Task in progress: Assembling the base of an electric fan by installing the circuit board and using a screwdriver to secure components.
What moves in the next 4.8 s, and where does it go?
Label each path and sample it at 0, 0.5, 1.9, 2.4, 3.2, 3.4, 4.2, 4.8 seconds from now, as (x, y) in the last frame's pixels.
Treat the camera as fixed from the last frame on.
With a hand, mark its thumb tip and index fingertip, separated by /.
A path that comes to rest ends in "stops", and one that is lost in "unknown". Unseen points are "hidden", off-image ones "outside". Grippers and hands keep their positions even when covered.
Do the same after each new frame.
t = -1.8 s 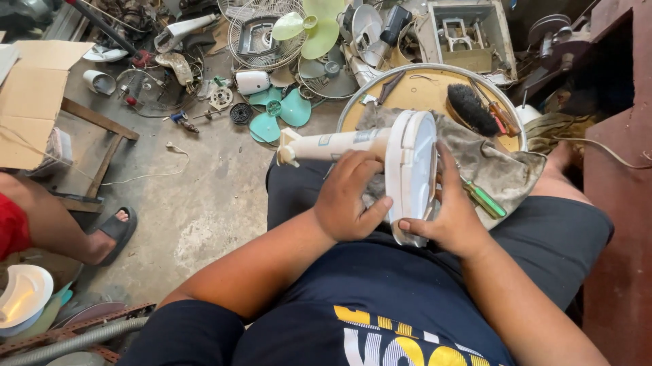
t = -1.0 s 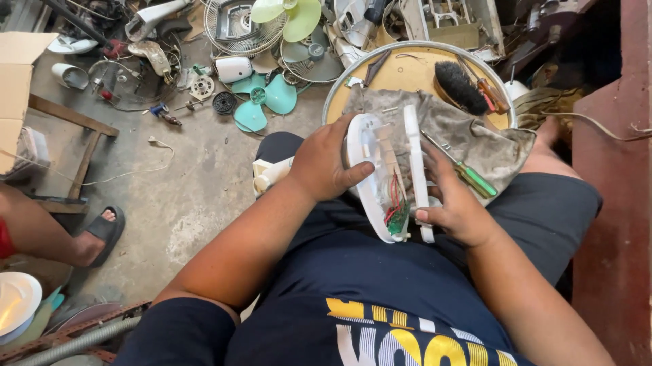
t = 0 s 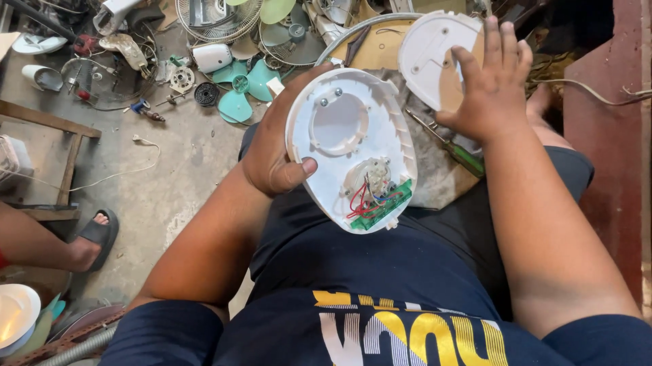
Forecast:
white fan base housing with neck: (349, 148) (367, 148) (377, 111) (365, 109) (366, 115) (366, 116) (386, 119) (383, 121)
white oval base cover: (443, 61) (460, 74) stops
green circuit board: (382, 205) (382, 213) (380, 181) (374, 176) (375, 179) (375, 180) (381, 168) (382, 168)
left hand: (313, 167)/(325, 73) (328, 145)/(339, 71) (388, 194)/(340, 146) (378, 185)/(331, 136) (380, 188)/(333, 143) (391, 192)/(359, 152) (394, 179)/(372, 150) (395, 179)/(371, 153)
right hand: (445, 111)/(457, 46) (453, 125)/(435, 108) (408, 168)/(425, 109) (442, 159)/(431, 109) (406, 184)/(425, 121) (403, 188)/(424, 119) (438, 125)/(439, 118) (435, 134)/(437, 128)

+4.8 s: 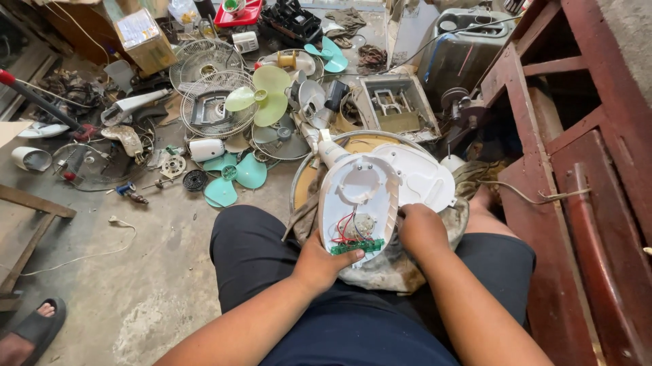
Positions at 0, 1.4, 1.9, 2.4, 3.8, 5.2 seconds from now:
white fan base housing with neck: (359, 206) (357, 200) (350, 196) stops
right hand: (400, 220)/(402, 216) (386, 250)/(389, 241) (392, 248)/(396, 235) (390, 238)/(391, 237) (387, 235)/(380, 237) (385, 242)/(382, 238)

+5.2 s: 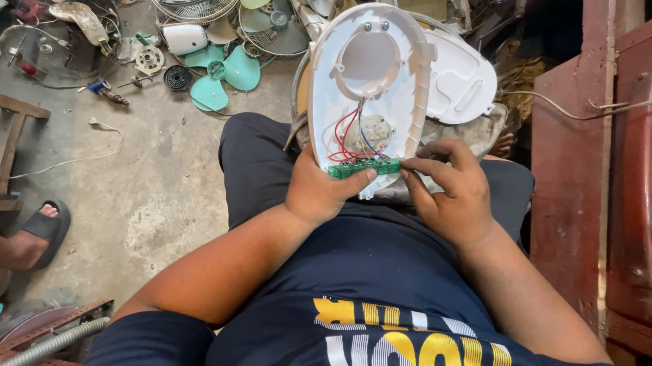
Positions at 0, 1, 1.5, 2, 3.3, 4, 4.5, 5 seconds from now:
white fan base housing with neck: (369, 98) (362, 96) (345, 87) (333, 88) (333, 94) (335, 92) stops
green-handled screwdriver: (432, 149) (432, 149) (432, 147) (482, 149) (459, 155) (447, 157) (448, 155) (458, 154)
green circuit board: (364, 168) (364, 162) (354, 153) stops
left hand: (375, 176)/(352, 144) (371, 170)/(347, 136) (368, 160)/(337, 125) (352, 151)/(331, 121) (367, 148)/(335, 128) (352, 155)/(333, 124) stops
right hand: (406, 163)/(403, 159) (427, 156)/(431, 139) (428, 159)/(438, 142) (471, 170)/(544, 153) (455, 164)/(544, 149) (463, 169)/(519, 160) (470, 172)/(527, 138) (475, 168)/(533, 123)

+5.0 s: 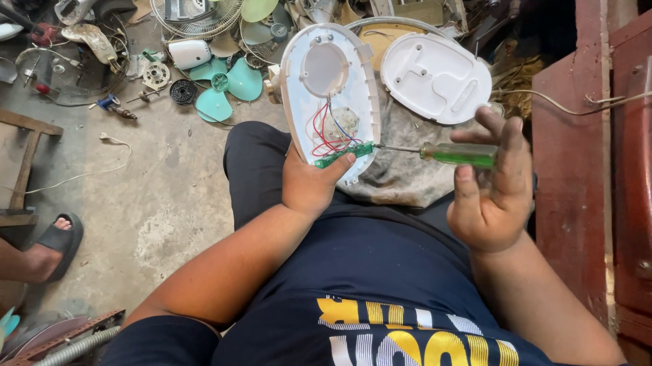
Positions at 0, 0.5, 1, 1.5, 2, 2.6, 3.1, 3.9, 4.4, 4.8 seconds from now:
green-handled screwdriver: (430, 151) (429, 156) (428, 157) (437, 154) (437, 155) (432, 154) (428, 154) (427, 145) (427, 151) (424, 138)
left hand: (348, 160)/(328, 133) (346, 161)/(327, 133) (347, 161)/(328, 135) (350, 163)/(333, 135) (349, 162)/(333, 133) (351, 164)/(334, 138) (348, 163)/(332, 137) (347, 163)/(331, 140) (354, 160)/(326, 146) (366, 163)/(329, 139)
right hand: (463, 165)/(511, 119) (442, 157)/(489, 120) (440, 160)/(488, 123) (468, 168)/(518, 116) (446, 156)/(493, 127) (447, 159)/(483, 126) (442, 157)/(480, 132) (447, 148)/(478, 122) (444, 144)/(474, 133) (430, 145)/(456, 142)

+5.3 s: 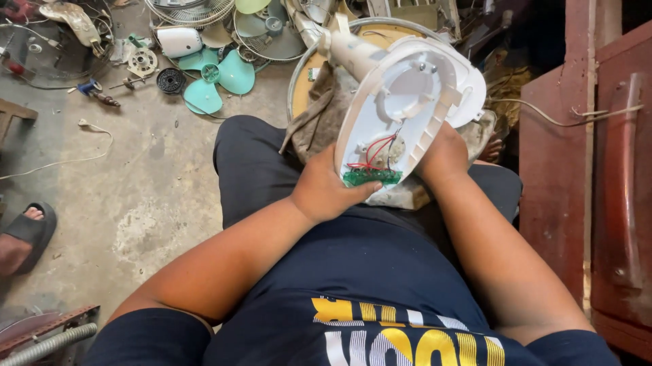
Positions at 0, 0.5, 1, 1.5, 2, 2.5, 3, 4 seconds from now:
white fan base housing with neck: (395, 117) (410, 119) (420, 115) (424, 119) (418, 119) (416, 124) (413, 120) (349, 97)
green circuit board: (372, 177) (369, 172) (369, 165) (368, 164) (374, 168) (373, 169) (373, 169) (335, 143)
left hand: (376, 185)/(353, 158) (378, 177)/(355, 141) (370, 166)/(355, 128) (375, 182)/(365, 143) (379, 188)/(366, 156) (380, 183)/(368, 156) (377, 180)/(367, 151) (348, 139)/(321, 127)
right hand: (414, 135)/(424, 132) (454, 130)/(454, 133) (492, 155)/(496, 154) (384, 174)/(388, 163) (382, 176)/(387, 167) (374, 170)/(381, 162) (370, 174)/(378, 157) (457, 148)/(462, 139)

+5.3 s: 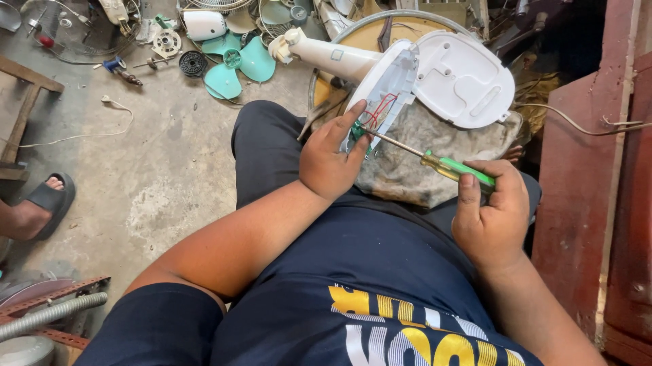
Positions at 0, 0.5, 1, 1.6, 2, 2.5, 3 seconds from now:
right hand: (469, 174)/(466, 167) (478, 175)/(481, 168) (475, 178)/(480, 172) (476, 176)/(479, 170) (460, 188)/(470, 174) (449, 192)/(460, 174) (437, 194)/(457, 173)

